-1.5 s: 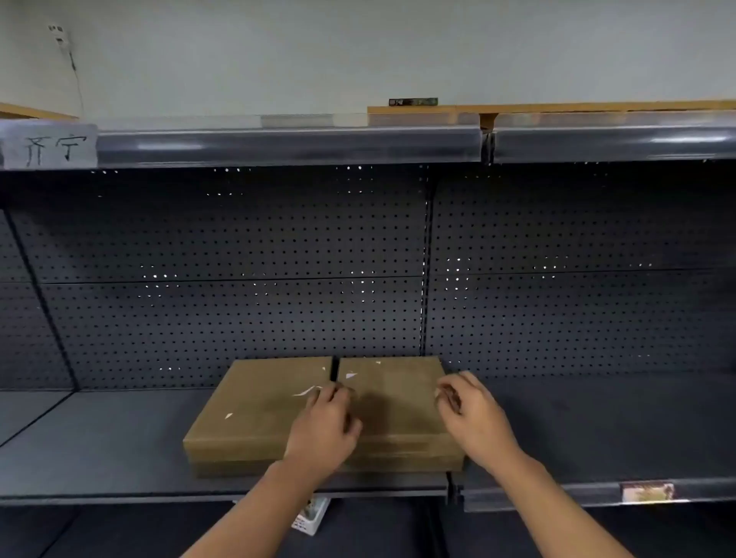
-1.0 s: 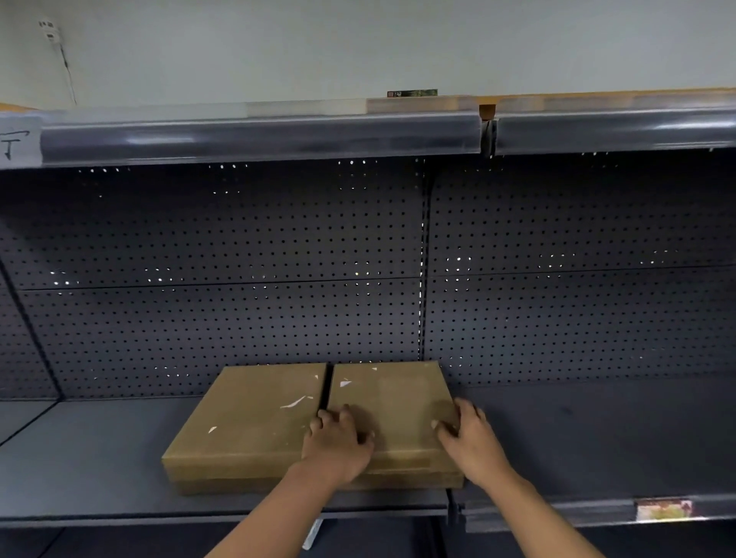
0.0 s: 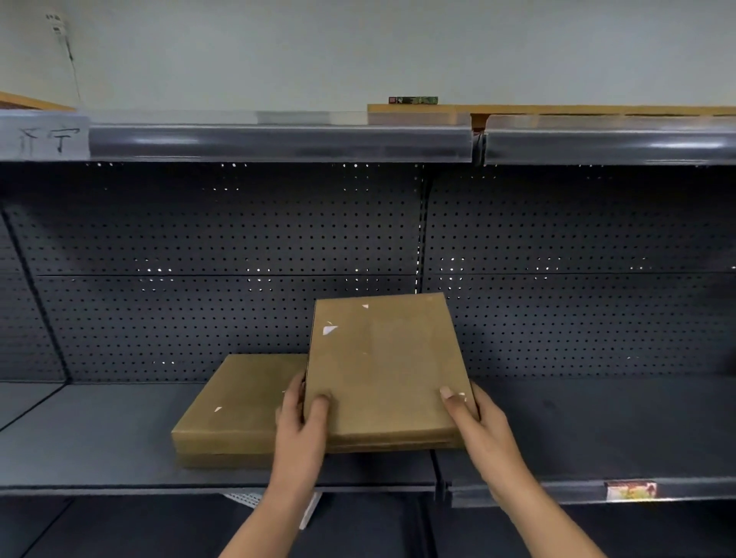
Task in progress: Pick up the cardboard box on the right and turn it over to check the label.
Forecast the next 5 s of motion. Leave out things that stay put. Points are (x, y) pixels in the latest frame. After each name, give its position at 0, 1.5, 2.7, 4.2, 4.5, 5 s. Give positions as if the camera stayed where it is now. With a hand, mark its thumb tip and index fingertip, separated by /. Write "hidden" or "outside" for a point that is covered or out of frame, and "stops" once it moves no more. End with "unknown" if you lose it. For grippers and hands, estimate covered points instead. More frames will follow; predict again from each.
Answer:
brown cardboard box labeled 济宁: (386, 372) (390, 392) (400, 401) (379, 361) (371, 351) (367, 359)
left hand: (324, 389)/(310, 366) (275, 357)/(310, 360) (291, 367)/(288, 366) (290, 376)/(281, 327) (278, 380)/(268, 331) (265, 398)/(261, 343)
right hand: (445, 388)/(441, 374) (503, 351)/(469, 357) (470, 384)/(469, 354) (467, 366)/(464, 350) (479, 361)/(472, 345) (487, 387)/(482, 355)

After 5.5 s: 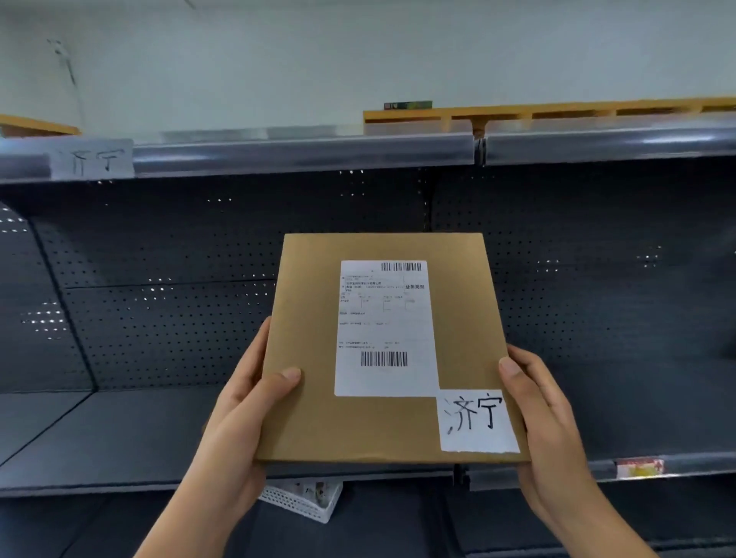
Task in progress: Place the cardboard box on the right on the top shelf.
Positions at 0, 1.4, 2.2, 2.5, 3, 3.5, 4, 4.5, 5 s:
brown cardboard box labeled 济宁: (389, 347) (278, 355) outside outside outside (118, 99) (145, 124) (139, 122) (129, 115)
left hand: (297, 373)/(283, 319) (97, 402)/(115, 333) outside outside outside (29, 61)/(34, 76) (71, 98)/(71, 108) (37, 58)/(49, 78) outside
right hand: (504, 367)/(488, 348) (370, 343)/(364, 340) outside outside outside (164, 47)/(191, 80) (194, 81)/(198, 106) (180, 50)/(222, 76) (113, 157)/(110, 132)

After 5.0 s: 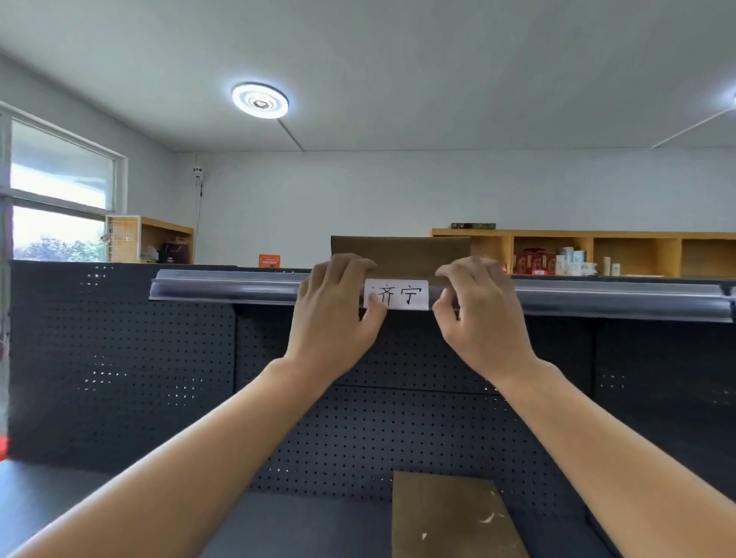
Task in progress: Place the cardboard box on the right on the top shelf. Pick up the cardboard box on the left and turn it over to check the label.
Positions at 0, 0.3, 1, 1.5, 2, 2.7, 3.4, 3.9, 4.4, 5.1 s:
brown cardboard box labeled 汶上: (453, 521) (453, 521) (453, 521) (453, 521) (458, 538) (464, 527) (547, 501) (562, 474) (558, 463) (576, 454)
left hand: (374, 296)/(371, 271) (375, 365)/(375, 326) (426, 512)/(414, 477) outside/(423, 535) (405, 529)/(388, 524) (418, 510)/(411, 510) (528, 506)/(488, 467) (486, 435)/(497, 446) (530, 480)/(472, 412) (535, 487)/(486, 436)
right hand: (444, 298)/(443, 281) (442, 358)/(443, 326) (544, 520)/(540, 487) (548, 540)/(541, 527) (515, 537)/(520, 534) (514, 529)/(504, 525) (607, 464)/(585, 475) (631, 485)/(616, 464) (634, 435)/(619, 446) (665, 469)/(653, 444)

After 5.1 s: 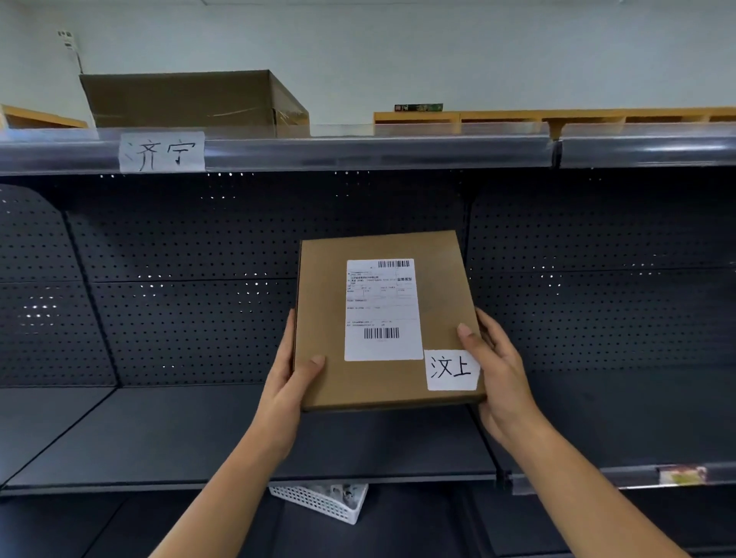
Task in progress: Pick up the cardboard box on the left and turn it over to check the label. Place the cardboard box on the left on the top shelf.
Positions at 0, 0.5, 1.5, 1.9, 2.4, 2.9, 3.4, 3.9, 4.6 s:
brown cardboard box labeled 汶上: (388, 321) (375, 328) (419, 329) (541, 341) (697, 338) outside outside outside outside
left hand: (328, 355)/(299, 312) (303, 367)/(289, 316) (341, 350)/(330, 309) (456, 336)/(439, 297) (595, 332)/(563, 282) outside outside outside outside
right hand: (460, 326)/(460, 304) (474, 345)/(459, 312) (508, 354)/(505, 323) (659, 383)/(644, 351) outside outside outside outside outside

